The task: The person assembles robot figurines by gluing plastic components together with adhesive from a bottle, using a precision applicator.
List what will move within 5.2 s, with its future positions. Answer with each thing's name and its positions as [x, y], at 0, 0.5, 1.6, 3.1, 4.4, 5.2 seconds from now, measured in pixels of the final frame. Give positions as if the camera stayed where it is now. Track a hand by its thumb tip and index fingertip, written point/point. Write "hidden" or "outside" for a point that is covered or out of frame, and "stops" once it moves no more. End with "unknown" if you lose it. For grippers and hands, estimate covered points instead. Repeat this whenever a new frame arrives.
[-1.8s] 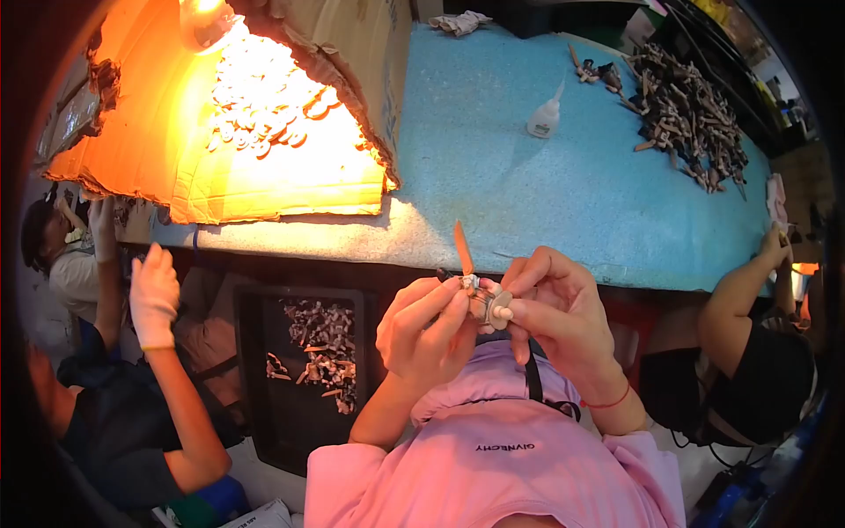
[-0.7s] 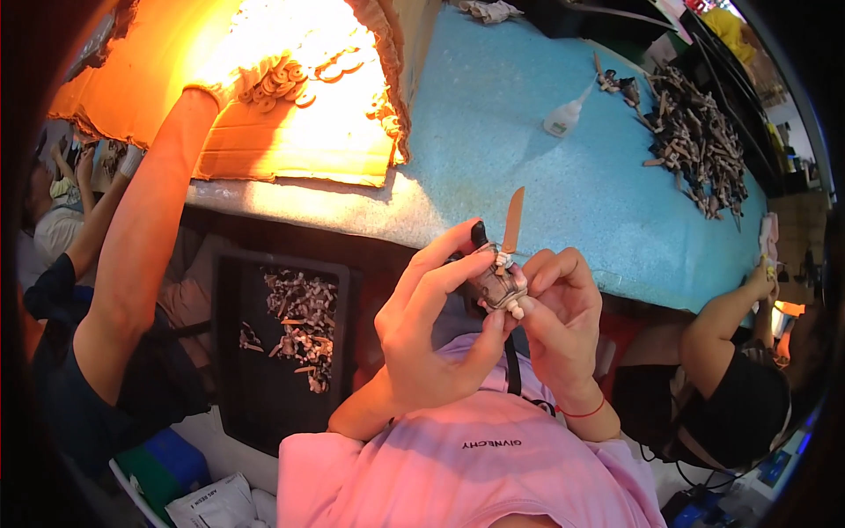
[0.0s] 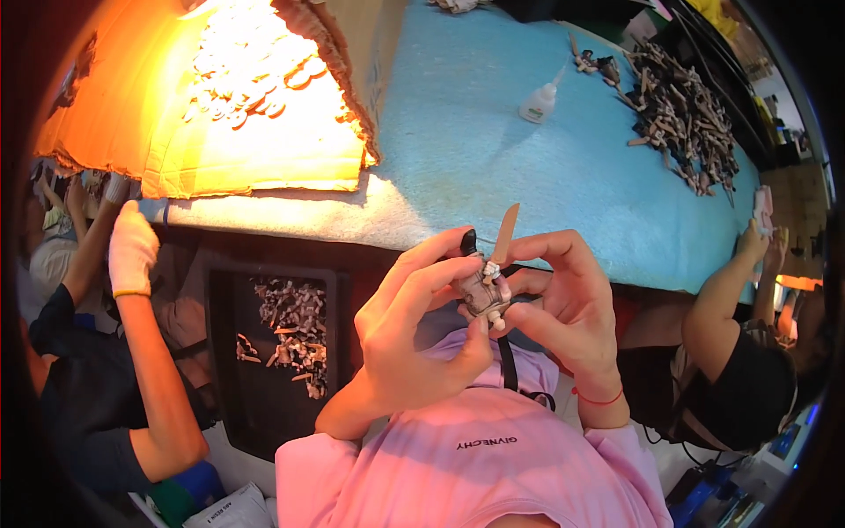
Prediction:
robot figurine with a long tan blade: [485, 292] [499, 300] [488, 284] [505, 303] [501, 311] [504, 331]
left hand: [475, 316]/[471, 257] [487, 322]/[491, 269] [476, 307]/[471, 245] [437, 288]/[510, 280] [428, 280]/[498, 271] [527, 382]/[509, 285]
right hand: [514, 305]/[524, 254] [518, 316]/[524, 241] [525, 299]/[521, 214] [518, 318]/[566, 242] [518, 315]/[568, 233] [525, 365]/[548, 250]

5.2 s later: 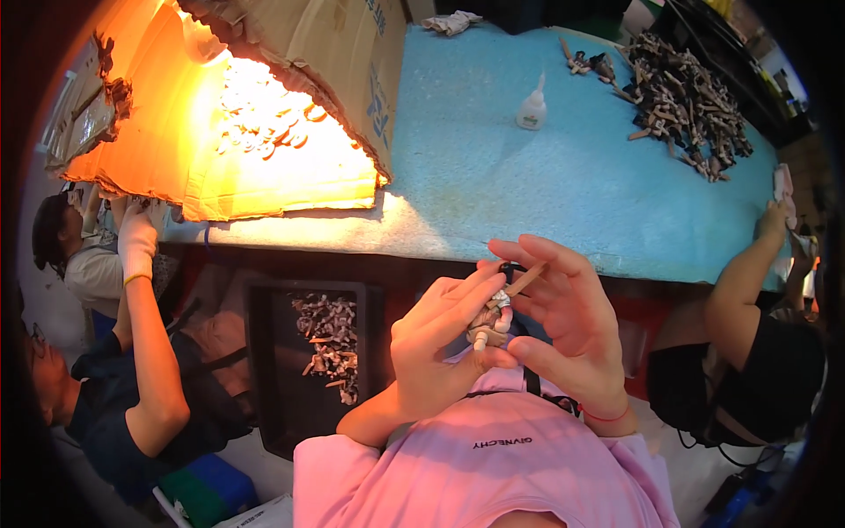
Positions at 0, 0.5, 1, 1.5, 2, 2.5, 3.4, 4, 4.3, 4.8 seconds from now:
robot figurine with a long tan blade: [492, 317] [493, 325] [498, 329] [510, 333] [520, 353] [524, 336] [515, 334] [517, 335] [527, 334] [524, 338]
left hand: [521, 367]/[497, 277] [494, 346]/[493, 285] [501, 347]/[495, 285] [503, 353]/[505, 291] [491, 364]/[522, 314] [513, 358]/[526, 308] [498, 352]/[514, 300] [495, 349]/[518, 301] [497, 351]/[516, 295] [506, 353]/[530, 302]
right hand: [513, 348]/[526, 240] [513, 349]/[496, 271] [518, 345]/[504, 268] [524, 350]/[526, 277] [530, 370]/[542, 318] [536, 361]/[554, 304] [525, 356]/[544, 286] [532, 356]/[547, 283] [538, 355]/[558, 281] [536, 359]/[560, 282]

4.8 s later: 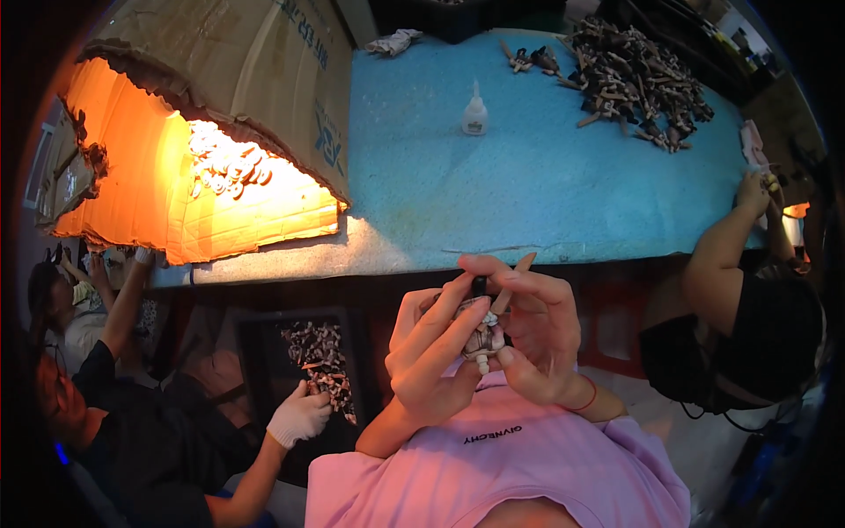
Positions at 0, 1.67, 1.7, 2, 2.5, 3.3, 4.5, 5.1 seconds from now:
robot figurine with a long tan blade: [483, 334] [475, 350] [475, 350] [477, 346] [482, 332] [466, 349] stops
left hand: [475, 351]/[483, 299] [466, 365]/[508, 327] [469, 365]/[510, 328] [463, 366]/[501, 336] [450, 346]/[501, 312] [468, 369]/[495, 345] [444, 354]/[498, 315] [459, 361]/[495, 326]
right hand: [499, 352]/[503, 275] [480, 368]/[492, 324] [481, 368]/[493, 323] [481, 364]/[501, 316] [487, 349]/[498, 302] [469, 362]/[485, 325] [474, 362]/[485, 304] [471, 368]/[485, 316]

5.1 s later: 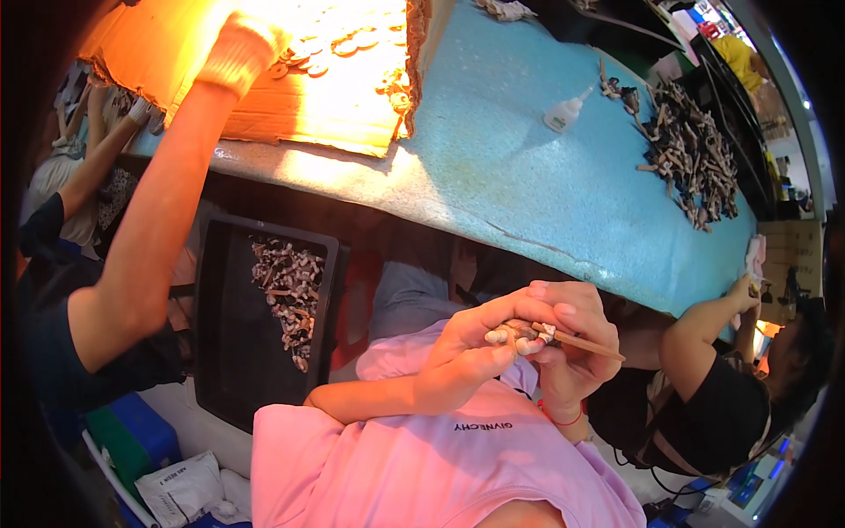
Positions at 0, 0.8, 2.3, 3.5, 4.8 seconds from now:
robot figurine with a long tan blade: [523, 337] [527, 314] [519, 326] [516, 328] [531, 311]
left hand: [512, 350]/[551, 324] [489, 298]/[543, 299] [514, 348]/[549, 312] [501, 355]/[544, 318] [498, 298]/[551, 304]
right hand: [512, 359]/[554, 311] [552, 354]/[544, 281] [563, 346]/[536, 274] [561, 345]/[538, 278] [559, 334]/[551, 295]

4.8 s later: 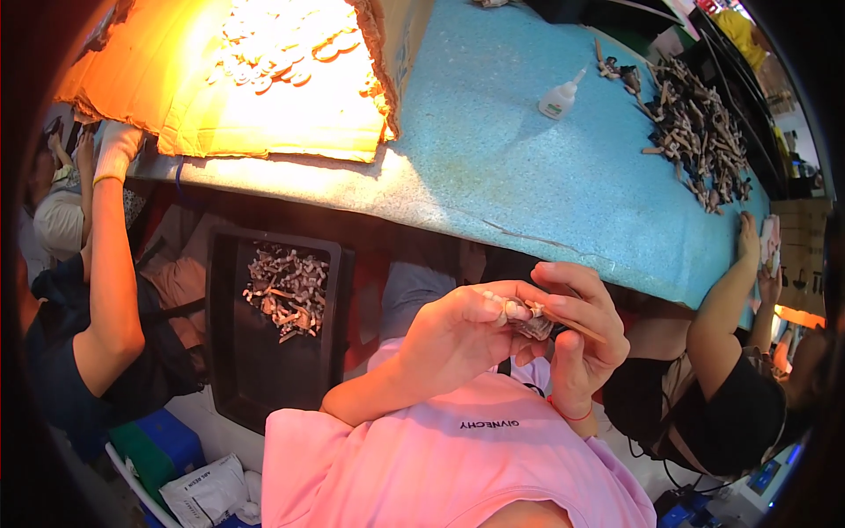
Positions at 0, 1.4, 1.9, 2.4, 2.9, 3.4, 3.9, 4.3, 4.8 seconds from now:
robot figurine with a long tan blade: [526, 317] [517, 313] [510, 297] [593, 245] outside hidden hidden hidden hidden
robot figurine with a long tan blade: [607, 66] [607, 66] [607, 66] [607, 66] [607, 66] [607, 66] [611, 77] [621, 80] [613, 108]
left hand: [489, 305]/[548, 307] [470, 278]/[534, 309] [461, 260]/[526, 284] [491, 262]/[536, 273] [480, 286]/[513, 273] [485, 285]/[516, 272] [482, 290]/[510, 273] [497, 293]/[523, 279] [492, 295]/[518, 281]
right hand: [555, 341]/[546, 299] [557, 333]/[550, 287] [563, 298]/[550, 281] [629, 232]/[616, 225] outside [624, 43]/[618, 36] [603, 87]/[604, 85] [637, 91]/[639, 90] [613, 128]/[599, 104]

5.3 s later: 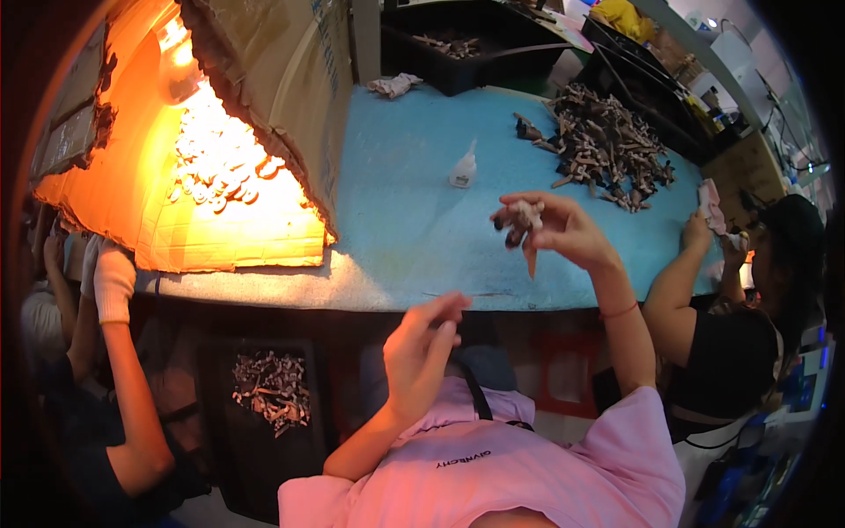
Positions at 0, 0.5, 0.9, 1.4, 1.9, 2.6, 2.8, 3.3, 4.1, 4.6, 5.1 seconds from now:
robot figurine with a long tan blade: [520, 219] [457, 301] [416, 314] [397, 322] [387, 328] [386, 333] [385, 333] [386, 334] [386, 348] stops
white glue bottle with a thin nozzle: [463, 170] [463, 170] [471, 168] [517, 279] [521, 372] [508, 383] [503, 384] [505, 386] [521, 379] [516, 385] [510, 391]
left hand: [449, 327]/[453, 296] [447, 314]/[454, 292] [409, 326]/[419, 310] [401, 335]/[388, 316] [389, 333]/[370, 323] [381, 341]/[369, 329] [379, 342]/[368, 328] [383, 341]/[369, 331] [390, 346]/[369, 331] [397, 347]/[376, 336] [395, 350]/[373, 341]
right hand: [531, 245]/[504, 201] [486, 303]/[441, 261] [474, 179]/[484, 156] [514, 291]/[513, 275] [506, 412]/[535, 361] [492, 418]/[517, 366] [489, 421]/[513, 368] [488, 423]/[512, 370] [503, 411]/[525, 364] [494, 418]/[518, 371] [489, 417]/[516, 375]

